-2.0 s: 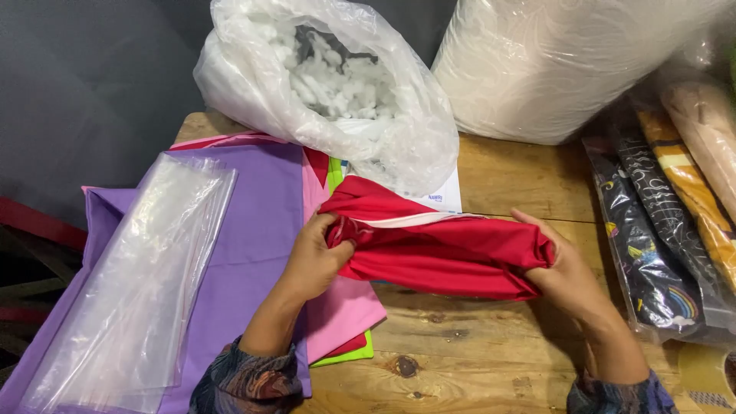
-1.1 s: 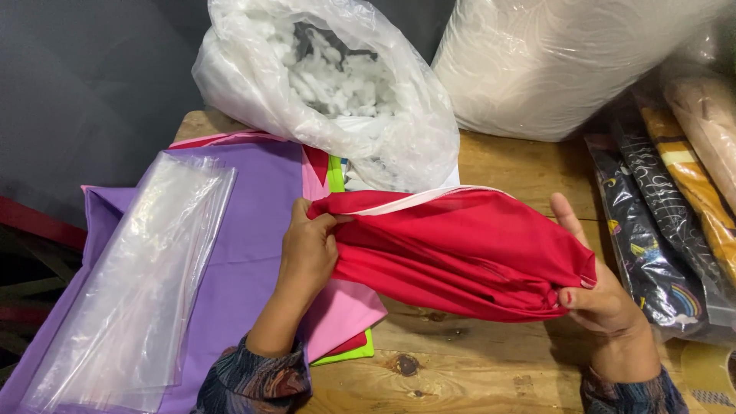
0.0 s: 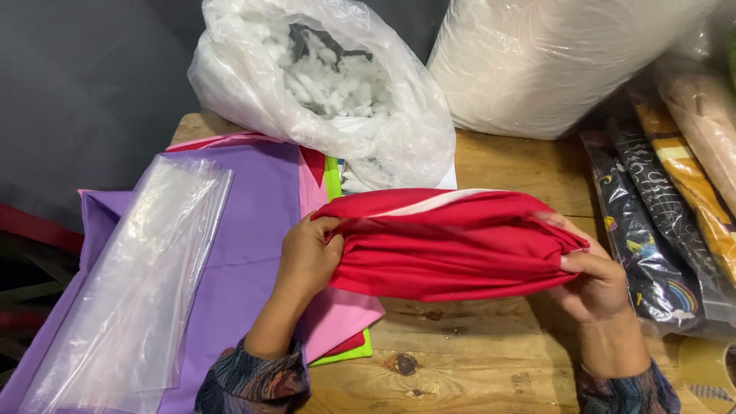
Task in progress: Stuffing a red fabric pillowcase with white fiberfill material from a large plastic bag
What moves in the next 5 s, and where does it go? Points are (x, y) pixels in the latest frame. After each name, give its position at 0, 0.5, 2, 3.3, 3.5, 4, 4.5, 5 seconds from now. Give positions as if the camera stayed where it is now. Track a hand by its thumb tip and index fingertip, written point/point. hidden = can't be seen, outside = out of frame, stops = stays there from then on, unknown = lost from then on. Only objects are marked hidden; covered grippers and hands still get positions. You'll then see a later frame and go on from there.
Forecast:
red zippered pillowcase: (443, 245) (449, 244) (450, 268) (452, 264) (450, 271) (448, 275) (449, 274) (455, 264)
left hand: (337, 235)/(350, 224) (355, 251)/(362, 213) (363, 277)/(376, 271) (408, 307)/(400, 302) (423, 287)/(409, 289) (389, 321)/(395, 269) (406, 290)/(403, 253) (359, 286)/(365, 282)
right hand: (563, 263)/(534, 216) (550, 246)/(544, 241) (536, 256)/(527, 226) (457, 312)/(469, 313) (471, 282)/(464, 282) (484, 289)/(488, 238) (485, 276)/(485, 227) (403, 324)/(379, 292)

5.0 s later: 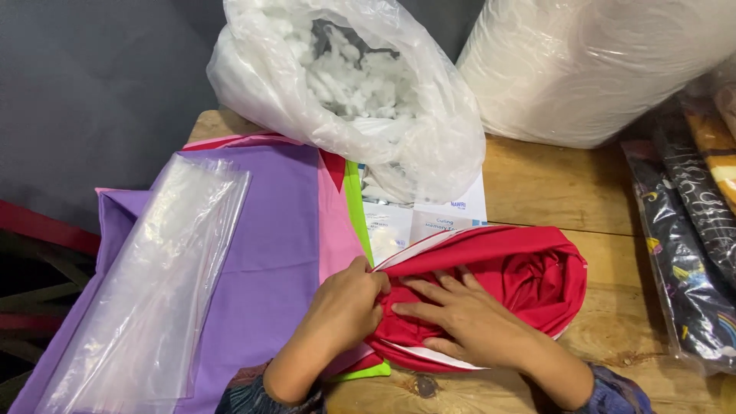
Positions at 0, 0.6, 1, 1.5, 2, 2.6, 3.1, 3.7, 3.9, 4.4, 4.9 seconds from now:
red zippered pillowcase: (477, 282) (483, 303) (454, 280) (488, 292) (466, 298) (474, 288) (480, 297) (480, 305) (478, 302) (470, 307) (463, 297)
left hand: (374, 300)/(380, 296) (462, 326)/(466, 308) (520, 314)/(535, 278) (455, 300)/(452, 295) (403, 326)/(393, 316) (388, 277)/(373, 263) (375, 316)/(396, 255) (371, 336)/(400, 270) (376, 326)/(391, 256) (384, 332)/(388, 266) (409, 307)/(400, 271)
right hand: (420, 343)/(395, 307) (585, 255)/(582, 241) (546, 275)/(534, 254) (525, 278)/(518, 268) (506, 295)/(500, 272) (438, 337)/(422, 321) (405, 330)/(389, 319) (412, 347)/(381, 333) (401, 333)/(384, 320) (436, 333)/(419, 319) (528, 280)/(513, 269)

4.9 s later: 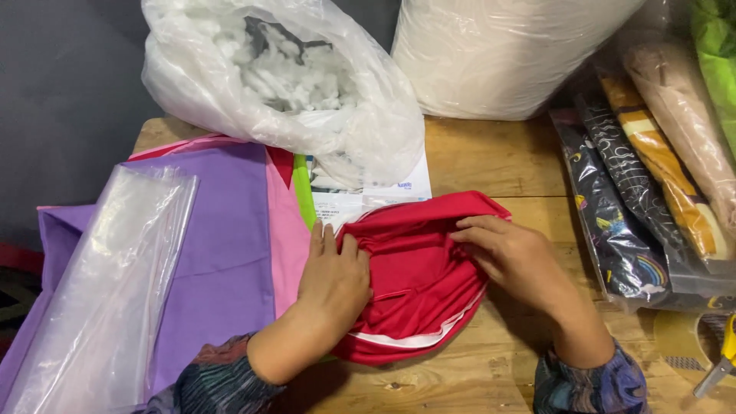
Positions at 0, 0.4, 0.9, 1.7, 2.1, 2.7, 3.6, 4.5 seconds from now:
left hand: (368, 290)/(357, 257) (445, 255)/(453, 250) (434, 254)/(435, 257) (361, 287)/(365, 281) (369, 298)/(359, 285) (367, 289)/(367, 275) (344, 287)/(333, 280) (381, 303)/(383, 265)
right hand: (467, 249)/(453, 240) (466, 248)/(481, 184) (498, 227)/(503, 192) (458, 264)/(460, 235) (455, 262)/(448, 244) (442, 269)/(431, 252) (477, 236)/(479, 226) (436, 292)/(423, 250)

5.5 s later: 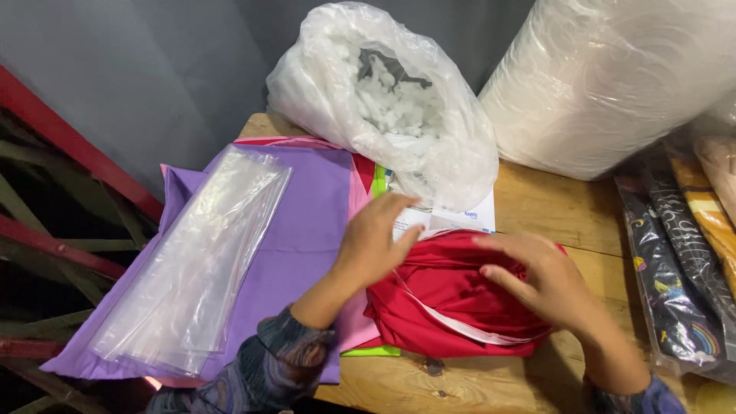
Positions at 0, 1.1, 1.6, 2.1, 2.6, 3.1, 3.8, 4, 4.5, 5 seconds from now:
large plastic bag of fiberfill: (385, 103) (402, 52) (372, 120) (359, 117) (365, 76) (375, 109) (362, 108) stops
handful of white fiberfill: hidden hidden hidden hidden hidden (370, 111) (456, 196) (464, 207) (423, 217) (430, 223)
left hand: (418, 233)/(419, 203) (322, 29)/(310, 26) (306, 127)/(253, 98) (321, 175)/(323, 147) (344, 95)/(345, 82) (354, 120)/(350, 91) (469, 254)/(439, 145) (475, 252)/(466, 184) (410, 233)/(419, 207) (421, 236)/(429, 205)

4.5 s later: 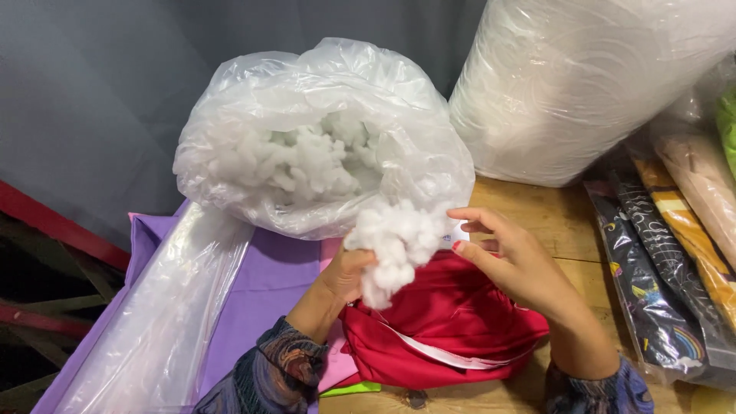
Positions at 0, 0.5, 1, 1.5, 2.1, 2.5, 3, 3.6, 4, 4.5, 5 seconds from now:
handful of white fiberfill: (394, 245) (402, 250) (405, 267) (343, 221) (362, 231) (378, 243) (416, 297) (407, 293) (391, 291) (406, 305) (408, 300)
left hand: (383, 263)/(391, 235) (395, 264)/(402, 230) (419, 269)/(413, 232) (358, 216)/(360, 201) (381, 228)/(371, 200) (386, 239)/(386, 215) (410, 304)/(419, 268) (408, 295)/(418, 267) (397, 287)/(405, 260) (424, 318)/(442, 267) (414, 303)/(421, 268)
right hand: (458, 247)/(450, 215) (446, 248)/(440, 242) (437, 266)/(427, 238) (439, 237)/(430, 235) (446, 278)/(426, 277) (464, 290)/(443, 273) (466, 288)/(468, 241) (490, 271)/(489, 261) (520, 264)/(520, 258) (443, 309)/(448, 292) (465, 299)/(457, 273)

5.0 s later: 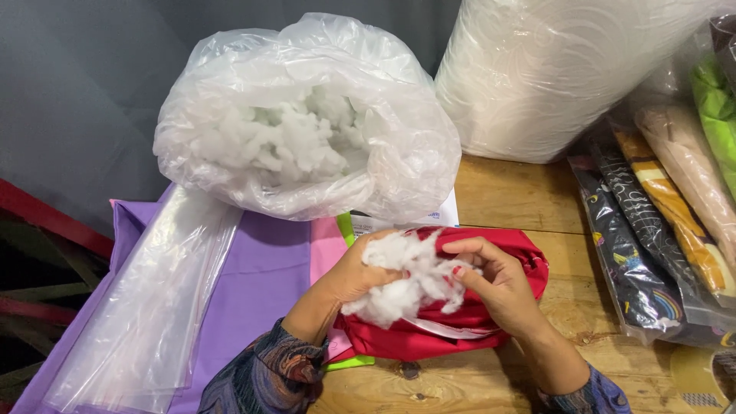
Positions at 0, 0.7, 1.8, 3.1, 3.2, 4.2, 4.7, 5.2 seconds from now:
handful of white fiberfill: (399, 276) (393, 274) (385, 267) (404, 293) (403, 291) (399, 279) (400, 285) (385, 260)
left hand: (404, 279)/(411, 245) (405, 270)/(406, 240) (405, 258)/(413, 235) (413, 299)/(434, 245) (413, 297)/(433, 246) (398, 281)/(423, 236) (390, 286)/(418, 244) (373, 250)/(387, 210)
right hand: (455, 271)/(446, 247) (443, 279)/(440, 259) (441, 298)/(430, 284) (438, 284)/(436, 256) (451, 275)/(446, 266) (500, 241)/(498, 229) (433, 282)/(426, 243) (502, 248)/(497, 237)

